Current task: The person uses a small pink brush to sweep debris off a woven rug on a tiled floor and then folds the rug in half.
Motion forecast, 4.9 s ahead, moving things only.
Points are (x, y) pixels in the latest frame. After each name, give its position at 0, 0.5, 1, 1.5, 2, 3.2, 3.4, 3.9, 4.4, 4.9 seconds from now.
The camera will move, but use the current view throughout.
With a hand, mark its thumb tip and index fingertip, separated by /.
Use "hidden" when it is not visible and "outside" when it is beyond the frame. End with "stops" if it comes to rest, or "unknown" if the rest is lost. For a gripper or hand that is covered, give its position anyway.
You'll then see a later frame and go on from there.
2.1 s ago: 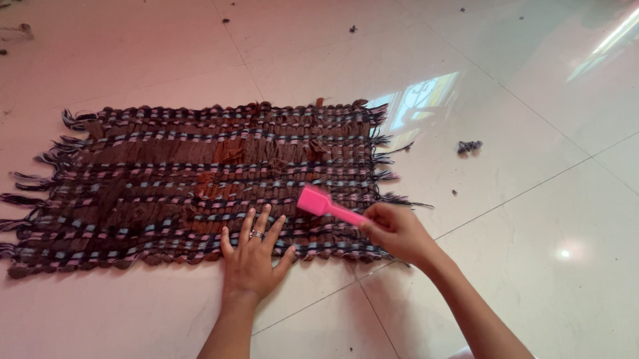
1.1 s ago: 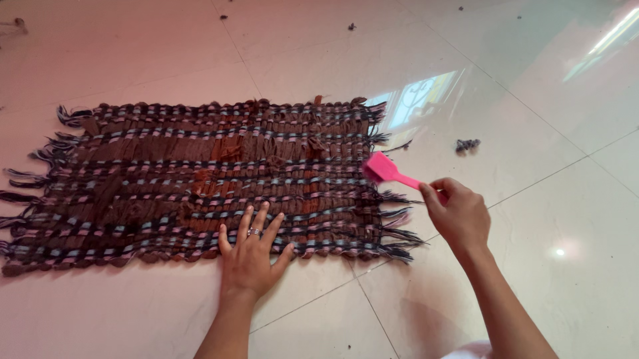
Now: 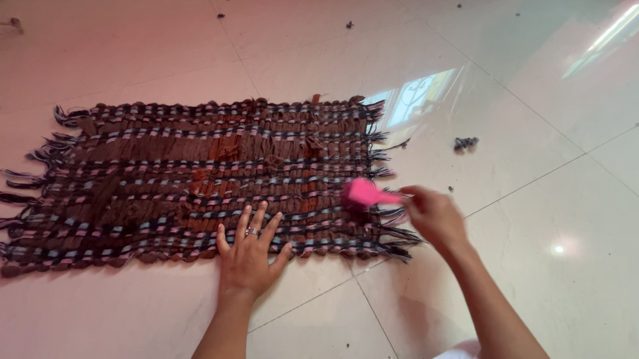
small pink brush: (373, 196) (334, 212) (341, 195) (359, 176) (387, 171) (379, 171) (320, 220) (361, 174) (404, 173) (394, 179)
right hand: (404, 201)/(402, 192) (363, 223)/(360, 212) (367, 217)/(363, 199) (381, 203)/(383, 193) (401, 197)/(406, 192) (402, 194)/(407, 193) (355, 235)/(359, 232) (383, 200)/(385, 196) (420, 193)/(425, 195) (414, 205)/(421, 208)

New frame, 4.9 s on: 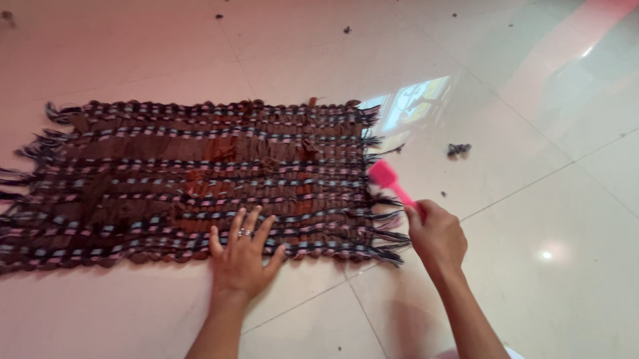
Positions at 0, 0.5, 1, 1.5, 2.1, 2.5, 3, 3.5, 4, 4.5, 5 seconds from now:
small pink brush: (389, 182) (323, 205) (421, 168) (370, 169) (357, 179) (340, 173) (396, 154) (403, 161) (337, 185) (327, 183) (378, 168)
left hand: (281, 249)/(271, 214) (285, 241)/(266, 219) (287, 242)/(275, 208) (286, 241)/(273, 207) (286, 242)/(273, 207) (285, 240)/(273, 205) (285, 241)/(272, 206) (286, 240)/(273, 207) (285, 242)/(273, 207) (286, 240)/(273, 206) (312, 211)/(289, 186)
right hand: (409, 208)/(415, 211) (342, 222)/(345, 217) (431, 185)/(438, 184) (392, 192)/(393, 191) (384, 190)/(386, 189) (365, 196)/(366, 195) (408, 176)/(413, 178) (413, 180)/(420, 180) (365, 200)/(367, 202) (361, 200)/(364, 206) (398, 178)/(405, 183)

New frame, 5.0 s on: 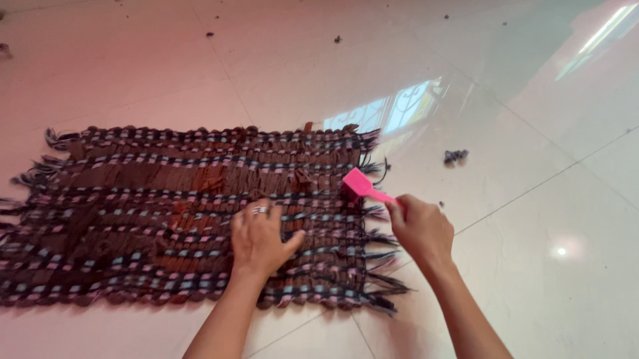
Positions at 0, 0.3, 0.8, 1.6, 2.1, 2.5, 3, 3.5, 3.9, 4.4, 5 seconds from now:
small pink brush: (367, 189) (392, 169) (335, 208) (372, 178) (332, 195) (387, 156) (412, 163) (372, 179) (342, 191) (381, 159) (384, 160)
brown woven rug: (190, 214) (194, 209) (204, 215) stops
left hand: (301, 236)/(277, 210) (315, 233)/(298, 198) (313, 228)/(291, 209) (313, 225)/(298, 198) (313, 226)/(296, 190) (312, 225)/(299, 198) stops
right hand: (388, 201)/(396, 204) (409, 190)/(415, 195) (365, 215)/(366, 217) (395, 185)/(399, 185) (361, 211)/(359, 210) (402, 175)/(408, 172) (421, 179)/(428, 178) (398, 187)/(404, 186) (375, 199)/(380, 198) (401, 177)/(407, 177) (403, 179)/(410, 181)

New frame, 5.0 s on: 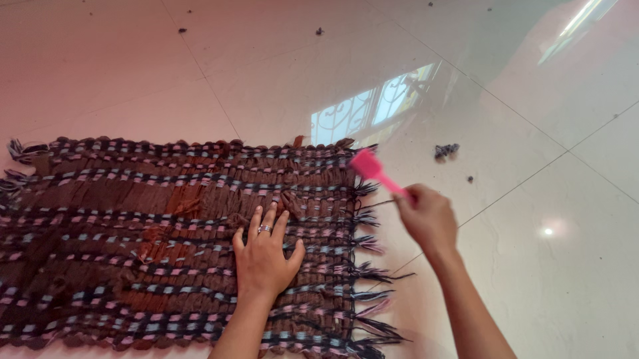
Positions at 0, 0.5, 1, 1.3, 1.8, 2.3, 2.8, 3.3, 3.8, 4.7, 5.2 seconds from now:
small pink brush: (376, 173) (387, 170) (385, 168) (339, 200) (341, 190) (396, 175) (365, 191) (316, 215) (354, 180) (362, 182) (332, 203)
left hand: (297, 242)/(284, 212) (297, 242)/(284, 213) (299, 242)/(285, 212) (298, 240)/(284, 211) (298, 242)/(285, 212) (298, 242)/(284, 211) (298, 240)/(283, 212) (297, 241)/(283, 212) (298, 238)/(283, 209) (298, 238)/(282, 209) (298, 238)/(290, 198)
right hand: (397, 194)/(404, 195) (403, 192)/(411, 195) (396, 193)/(406, 199) (370, 214)/(374, 214) (367, 205)/(376, 206) (410, 191)/(423, 196) (395, 200)/(404, 204) (345, 232)/(349, 234) (372, 201)/(378, 201) (385, 199)/(389, 198) (362, 218)/(363, 218)

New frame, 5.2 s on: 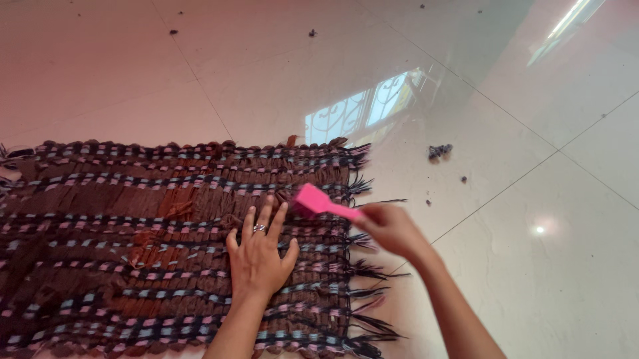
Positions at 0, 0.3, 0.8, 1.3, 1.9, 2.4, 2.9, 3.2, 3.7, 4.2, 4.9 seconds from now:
small pink brush: (326, 205) (390, 157) (320, 195) (402, 155) (405, 162) (345, 172) (363, 152) (381, 167) (344, 183) (356, 174) (409, 181)
left hand: (291, 241)/(283, 201) (291, 241)/(281, 214) (297, 233)/(281, 236) (309, 238)/(303, 207) (304, 236)/(300, 208) stops
right hand: (355, 220)/(356, 219) (406, 185)/(411, 186) (343, 212)/(343, 203) (405, 179)/(413, 165) (405, 186)/(410, 185) (370, 188)/(371, 185) (382, 180)/(386, 179) (403, 180)/(407, 185) (374, 194)/(382, 200) (389, 185)/(396, 194) (436, 196)/(445, 202)

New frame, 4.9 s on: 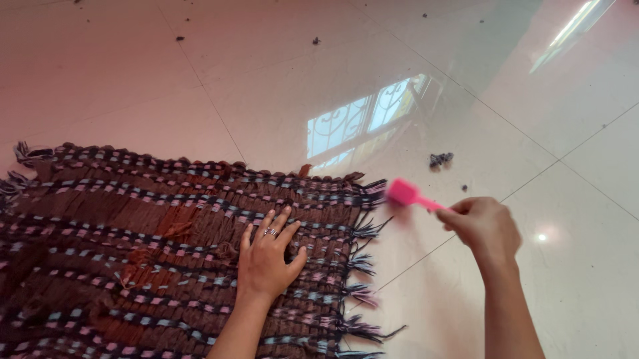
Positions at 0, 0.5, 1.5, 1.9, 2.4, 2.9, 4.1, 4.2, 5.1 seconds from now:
small pink brush: (413, 197) (403, 202) (278, 227) (281, 236) (280, 239) (277, 237) (265, 206) (246, 213) (175, 231)
left hand: (301, 249)/(297, 222) (301, 246)/(295, 221) (238, 217)/(249, 210) (245, 232)/(251, 231) (241, 231)/(243, 224) (239, 237)/(243, 231) (217, 229)/(221, 227) (188, 235)/(192, 232) outside
right hand: (441, 215)/(450, 221) (434, 213)/(445, 223) (324, 225)/(319, 238) (320, 232)/(317, 251) (320, 232)/(318, 252) (319, 230)/(318, 248) (302, 231)/(294, 241) (278, 240)/(272, 249) (195, 266)/(211, 266)

